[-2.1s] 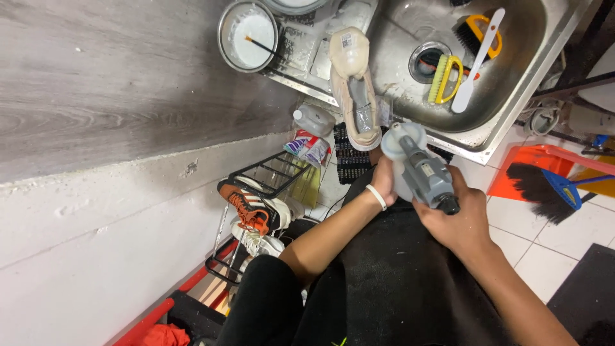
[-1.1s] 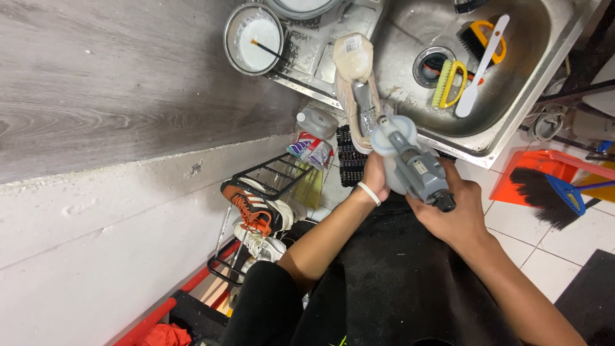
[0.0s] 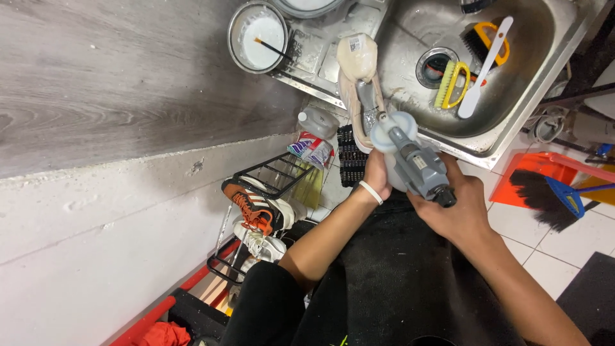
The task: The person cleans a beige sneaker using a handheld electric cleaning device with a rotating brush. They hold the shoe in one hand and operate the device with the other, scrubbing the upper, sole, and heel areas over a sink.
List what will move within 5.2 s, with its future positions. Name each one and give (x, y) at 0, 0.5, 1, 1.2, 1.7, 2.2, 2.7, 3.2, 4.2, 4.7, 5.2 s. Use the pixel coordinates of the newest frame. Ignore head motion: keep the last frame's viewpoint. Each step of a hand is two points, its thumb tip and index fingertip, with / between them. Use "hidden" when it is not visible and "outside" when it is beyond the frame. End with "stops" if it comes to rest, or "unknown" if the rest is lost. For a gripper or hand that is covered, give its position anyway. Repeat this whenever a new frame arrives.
grey electric spray gun with white bottle: (410, 161) (415, 159) (418, 158) (418, 157) (414, 162) (423, 164) (439, 168) (445, 170) (446, 170) (444, 168) (441, 165)
left hand: (394, 140)/(398, 137) (396, 136)/(401, 132) (396, 134)/(402, 132) (397, 135)/(403, 132) (395, 140)/(401, 138) (401, 139)/(407, 137) (335, 89)/(332, 85) (347, 66)/(341, 58) (348, 77)/(345, 68) (347, 80)/(345, 71) (348, 84)/(346, 74)
right hand: (413, 181)/(426, 159) (415, 183)/(432, 160) (418, 184)/(437, 157) (419, 184)/(435, 159) (416, 187)/(431, 163) (420, 192)/(439, 166) (431, 191)/(453, 173) (439, 191)/(459, 174) (439, 187)/(461, 170) (437, 187)/(459, 165) (434, 190)/(456, 169)

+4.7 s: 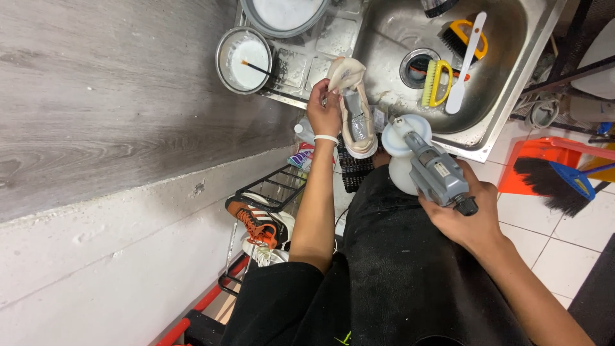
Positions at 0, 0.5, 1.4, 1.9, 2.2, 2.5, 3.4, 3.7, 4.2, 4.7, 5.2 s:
grey electric spray gun with white bottle: (428, 165) (425, 163) (428, 160) (414, 166) (415, 165) (409, 167) (410, 161) (413, 158) (411, 160) (408, 159) (424, 156)
left hand: (332, 90)/(329, 82) (333, 94)/(330, 85) (334, 96)/(330, 87) (335, 95)/(331, 85) (335, 96)/(332, 86) (337, 93)/(333, 83) (340, 90)/(332, 81) (341, 89)/(334, 81) (343, 90)/(335, 82) (344, 95)/(335, 83) (354, 98)/(341, 85)
right hand: (424, 184)/(442, 161) (421, 187)/(439, 165) (422, 181)/(441, 164) (415, 192)/(429, 164) (415, 187)/(429, 163) (412, 189)/(424, 164) (412, 185)/(427, 162) (413, 182)/(430, 158) (412, 187)/(429, 159) (409, 183)/(422, 158) (425, 187)/(441, 159)

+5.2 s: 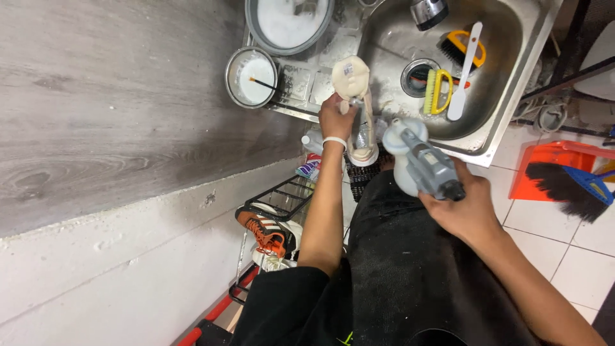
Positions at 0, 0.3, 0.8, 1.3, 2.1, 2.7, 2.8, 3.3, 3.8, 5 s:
beige sneaker: (357, 110) (360, 110) (340, 88) (336, 89) (332, 87) (334, 87) stops
grey electric spray gun with white bottle: (421, 161) (481, 168) (486, 177) (446, 162) (419, 169) (420, 160) (425, 155) (426, 152) (425, 148) (398, 157)
left hand: (355, 108)/(342, 97) (351, 99)/(353, 92) (332, 136)/(339, 102) (336, 106)/(333, 98) (334, 106)/(331, 98) (334, 114)/(332, 100) (335, 115)/(334, 101) (335, 117)/(335, 102) (337, 113)/(336, 102) (345, 108)/(337, 100)
right hand: (423, 190)/(438, 163) (470, 194)/(481, 168) (482, 202)/(493, 177) (439, 188)/(446, 169) (421, 193)/(431, 161) (417, 184)/(434, 158) (421, 180)/(433, 153) (427, 177)/(437, 150) (424, 173)/(435, 150) (407, 181)/(414, 152)

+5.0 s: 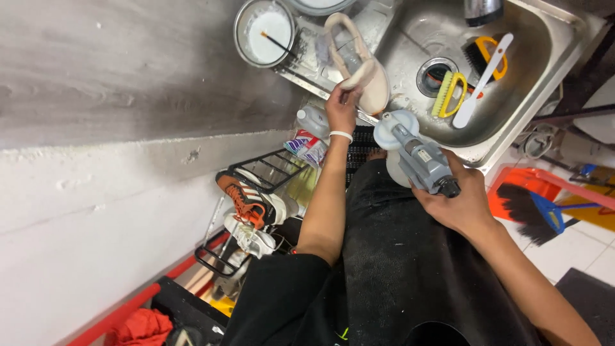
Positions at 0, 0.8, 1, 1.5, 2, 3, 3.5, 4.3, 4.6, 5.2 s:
grey electric spray gun with white bottle: (414, 155) (397, 149) (399, 149) (389, 149) (404, 153) (421, 171) (410, 174) (410, 169) stops
left hand: (359, 90)/(353, 79) (363, 107)/(343, 89) (365, 105)/(346, 95) (323, 135)/(315, 130) (339, 113)/(327, 97) (346, 51)/(346, 50) stops
right hand: (417, 181)/(432, 153) (397, 175)/(411, 147) (401, 177)/(413, 149) (396, 180)/(407, 156) (399, 179)/(415, 160) (422, 204)/(440, 170) (412, 207)/(428, 170) (411, 204)/(429, 166) stops

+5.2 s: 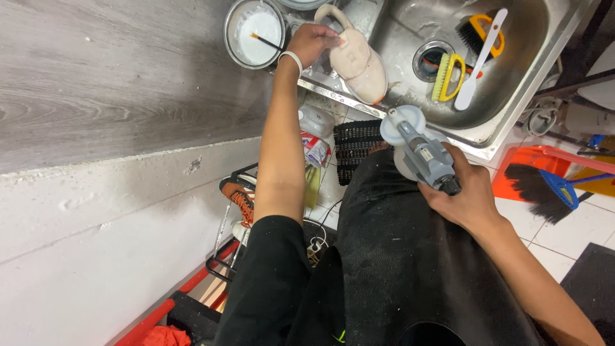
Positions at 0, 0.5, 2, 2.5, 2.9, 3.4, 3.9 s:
grey electric spray gun with white bottle: (420, 151) (421, 150) (434, 137) (426, 135) (428, 137) (410, 145) (415, 144)
right hand: (424, 184)/(439, 144) (424, 184)/(441, 143) (429, 164)/(448, 137) (427, 168)/(442, 133) (429, 169)/(447, 132) (416, 178)/(427, 138) (419, 176)/(433, 136)

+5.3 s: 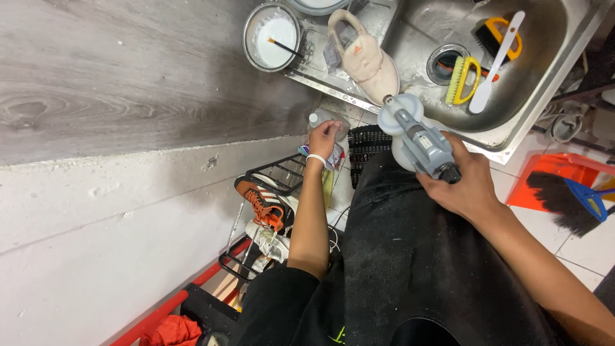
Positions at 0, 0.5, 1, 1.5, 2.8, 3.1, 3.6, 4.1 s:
grey electric spray gun with white bottle: (418, 139) (418, 136) (418, 136) (412, 137) (443, 149) (462, 148) (424, 131) (417, 119)
left hand: (338, 124)/(341, 123) (337, 134)/(340, 133) (342, 147)/(342, 146) (339, 153)/(340, 155) (358, 78)/(332, 48) (381, 112)/(387, 93) (373, 97)/(373, 88) (378, 91)/(386, 83)
right hand: (421, 168)/(435, 137) (420, 165)/(433, 131) (420, 165)/(434, 133) (418, 168)/(430, 135) (439, 175)/(460, 146) (449, 172)/(464, 168) (403, 154)/(425, 134) (402, 144)/(423, 119)

